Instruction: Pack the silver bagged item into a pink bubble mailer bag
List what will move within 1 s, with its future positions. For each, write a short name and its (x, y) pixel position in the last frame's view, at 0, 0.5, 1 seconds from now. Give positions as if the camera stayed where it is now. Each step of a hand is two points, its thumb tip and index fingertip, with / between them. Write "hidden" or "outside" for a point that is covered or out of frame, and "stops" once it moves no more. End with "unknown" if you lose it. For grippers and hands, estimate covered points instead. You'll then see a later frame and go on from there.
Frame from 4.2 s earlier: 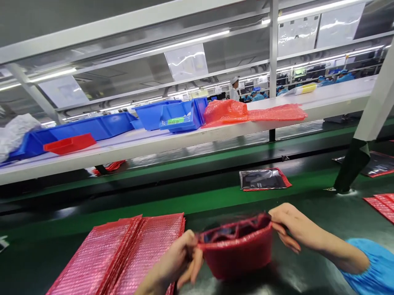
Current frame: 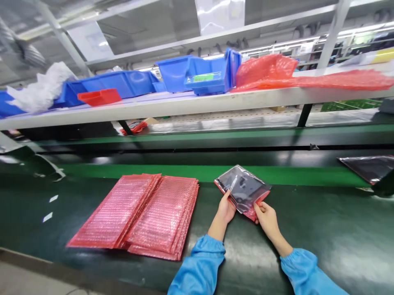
silver bagged item: (243, 188) (246, 188) (256, 194)
left hand: (232, 189)/(237, 190) (236, 192)/(238, 191) (239, 193)/(244, 196)
right hand: (253, 202)/(256, 210) (263, 196)/(257, 203) (276, 193)/(268, 199)

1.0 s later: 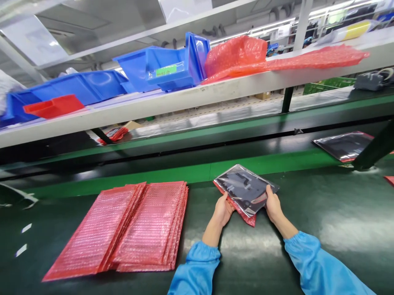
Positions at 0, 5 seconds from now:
pink bubble mailer: (240, 205) (226, 185)
silver bagged item: (246, 188) (286, 213)
left hand: (230, 189)/(235, 191) (236, 210)/(243, 202)
right hand: (265, 184)/(259, 190) (310, 191)/(309, 204)

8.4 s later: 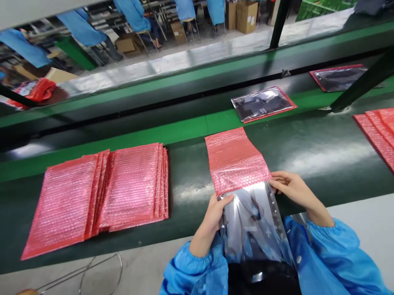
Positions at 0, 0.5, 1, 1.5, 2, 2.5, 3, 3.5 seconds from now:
pink bubble mailer: (236, 160) (237, 168) (239, 176) (240, 188) (246, 209) (241, 193) (249, 207) (224, 169)
silver bagged item: (254, 225) (247, 238) (249, 238) (251, 246) (255, 269) (249, 243) (267, 193) hidden
left hand: (236, 194)/(233, 191) (223, 194)/(222, 189) (217, 206)/(224, 217) (217, 223)/(220, 239) (214, 254)/(215, 271) (213, 227)/(213, 237) (172, 201)/(151, 224) (183, 195)/(232, 199)
right hand: (268, 180)/(264, 179) (266, 201)/(265, 204) (269, 218)/(268, 224) (272, 234)/(273, 243) (283, 267)/(292, 281) (275, 232)/(287, 247) (312, 167)/(332, 184) (257, 181)/(262, 193)

